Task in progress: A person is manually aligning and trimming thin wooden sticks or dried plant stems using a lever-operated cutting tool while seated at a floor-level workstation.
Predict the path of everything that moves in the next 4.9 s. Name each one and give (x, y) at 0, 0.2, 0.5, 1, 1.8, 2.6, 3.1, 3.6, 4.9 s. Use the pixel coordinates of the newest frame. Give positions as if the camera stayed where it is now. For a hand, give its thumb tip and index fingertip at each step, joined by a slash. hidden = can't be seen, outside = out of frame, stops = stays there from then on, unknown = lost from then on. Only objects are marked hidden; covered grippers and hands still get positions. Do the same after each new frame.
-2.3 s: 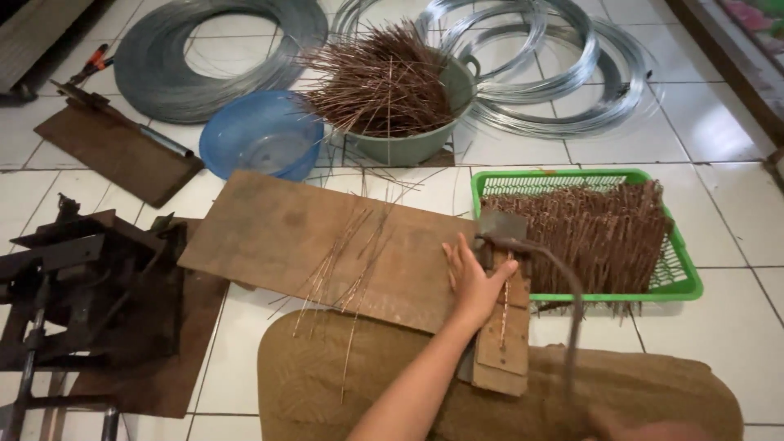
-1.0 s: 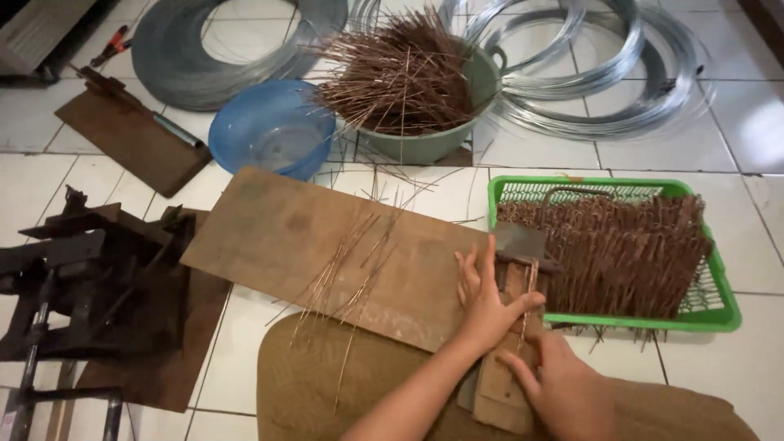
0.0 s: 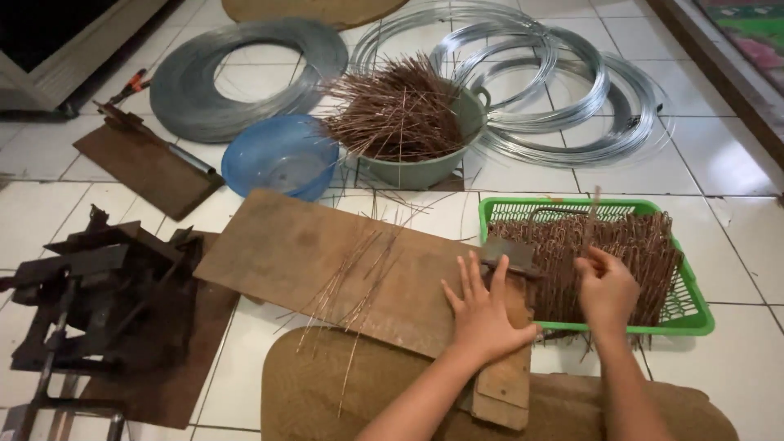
small bunch of thin copper-colored sticks: (590, 228) (591, 262) hidden hidden hidden hidden hidden hidden hidden
small bunch of thin copper-colored sticks: (375, 277) (375, 277) (375, 277) (372, 263) (375, 284) (364, 273) (371, 281) (369, 283) (388, 265)
left hand: (547, 333)/(504, 257) (544, 328)/(496, 261) (503, 300)/(462, 253) (382, 258)/(370, 258) (372, 294)/(370, 297) (361, 279)/(365, 265) (368, 289)/(368, 301) (370, 290)/(364, 295) (411, 266)/(408, 259)
right hand: (570, 265)/(584, 256) (581, 283)/(588, 281) (567, 291)/(580, 293) (567, 278)/(571, 286) (574, 279)/(574, 284) (567, 278)/(567, 282) (563, 279)/(563, 284) (557, 285)/(559, 283) (565, 278)/(558, 273)

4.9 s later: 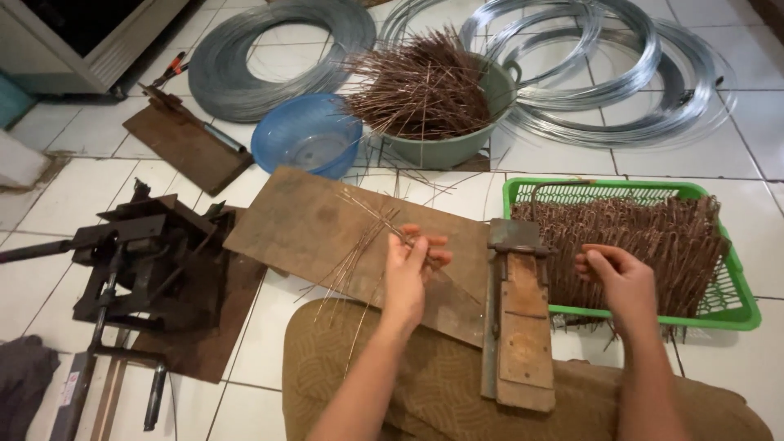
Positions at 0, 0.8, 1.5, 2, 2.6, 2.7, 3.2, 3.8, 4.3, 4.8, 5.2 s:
small bunch of thin copper-colored sticks: (402, 236) (454, 262) (470, 277) (559, 206) (576, 177) (559, 154) (552, 155) (544, 155) (522, 202) (518, 234) (521, 239)
left hand: (425, 239)/(422, 232) (467, 262)/(463, 245) (470, 264)/(475, 248) (572, 248)/(562, 209) (575, 194)/(578, 183) (569, 167)/(571, 158) (561, 157)/(563, 150) (553, 153)/(557, 148) (531, 197)/(525, 196) (526, 224)/(524, 217) (526, 226)/(524, 218)
right hand: (586, 260)/(580, 254) (503, 315)/(491, 309) (507, 314)/(486, 319) (537, 284)/(531, 284) (538, 238)/(540, 233) (533, 215)/(535, 213) (532, 208)/(531, 209) (528, 207)/(526, 209) (539, 198)/(528, 211) (519, 203)/(517, 199) (519, 207)/(518, 204)

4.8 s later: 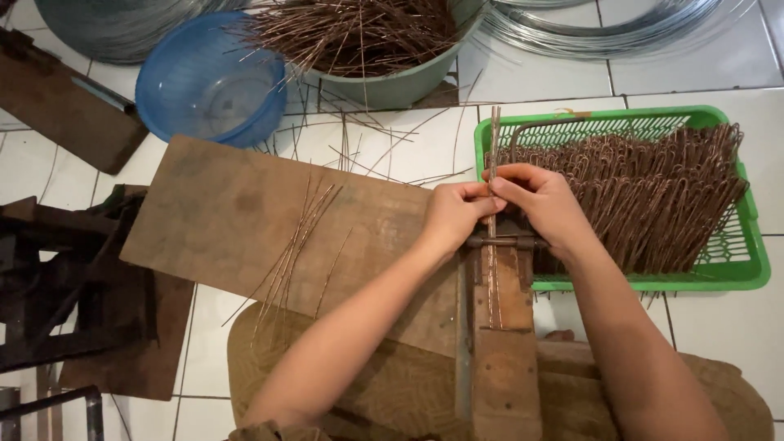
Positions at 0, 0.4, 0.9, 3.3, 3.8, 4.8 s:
bent metal lever handle: (514, 131) (514, 131) (514, 131) hidden (579, 60) (529, 135)
small bunch of thin copper-colored sticks: (492, 218) (497, 223) (500, 225) (516, 333) (523, 324) (524, 304)
left hand: (503, 203)/(501, 190) (503, 204)/(500, 191) (512, 231)/(472, 196) (532, 295)/(461, 231) (533, 298)/(464, 234) (534, 292)/(534, 254)

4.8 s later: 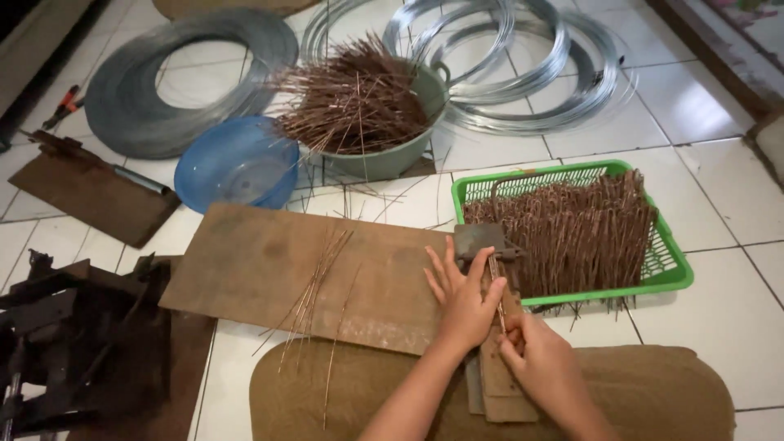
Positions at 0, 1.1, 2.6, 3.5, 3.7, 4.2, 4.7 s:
small bunch of thin copper-colored sticks: (499, 298) (587, 236) hidden hidden hidden hidden hidden
small bunch of thin copper-colored sticks: (315, 282) (315, 282) (310, 280) (340, 252) (339, 244) (343, 279) (401, 296)
left hand: (501, 279)/(498, 254) (506, 279)/(452, 240) (313, 283)/(313, 284) (346, 253)/(354, 250) (348, 251)/(354, 236) (339, 261)/(341, 249) (394, 274)/(391, 260)
right hand: (501, 341)/(508, 337) (574, 262)/(582, 261) (511, 273)/(508, 264) (512, 273)/(505, 264) (513, 271)/(504, 264) (517, 278)/(509, 264) (470, 335)/(453, 323)

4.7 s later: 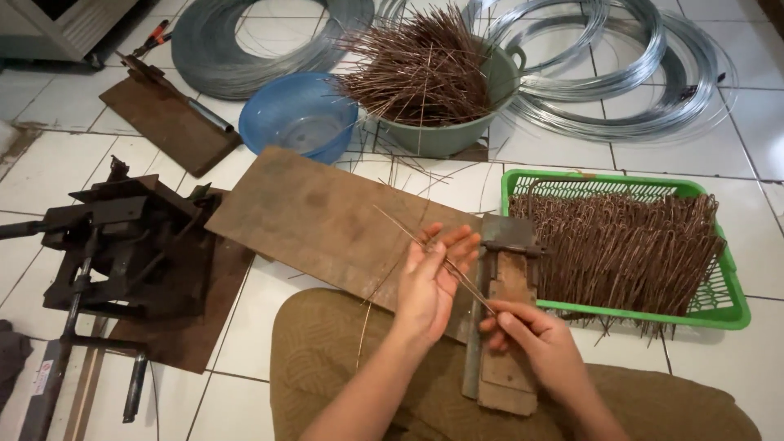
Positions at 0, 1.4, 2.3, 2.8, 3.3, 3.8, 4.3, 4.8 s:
small bunch of thin copper-colored sticks: (443, 262) (410, 301) (549, 200) (536, 240) (537, 248) (571, 156) (549, 127) (529, 162)
left hand: (439, 243)/(438, 229) (419, 286)/(436, 269) (547, 253)/(551, 194) (550, 248)/(554, 223) (551, 252)/(554, 238) (571, 180)/(576, 166) (559, 139)/(565, 137) (543, 163)/(542, 158)
right hand: (501, 319)/(485, 304) (488, 301)/(477, 277) (530, 281)/(520, 272) (522, 285)/(518, 284) (521, 288)/(518, 283) (542, 220)/(538, 207) (530, 197)/(526, 210) (520, 207)/(514, 213)

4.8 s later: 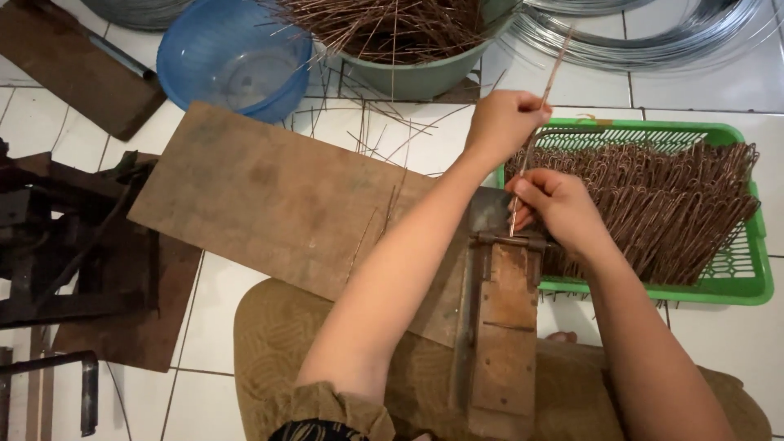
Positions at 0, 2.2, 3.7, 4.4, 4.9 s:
bent metal lever handle: (543, 132) hidden (553, 94) (555, 135) (555, 135)
small bunch of thin copper-colored sticks: (537, 129) (501, 282) (506, 299) (514, 292) (526, 293)
left hand: (552, 119)/(549, 110) (505, 277)/(458, 231) (518, 274)/(453, 227) (521, 278)/(513, 235) (534, 280)/(518, 232)

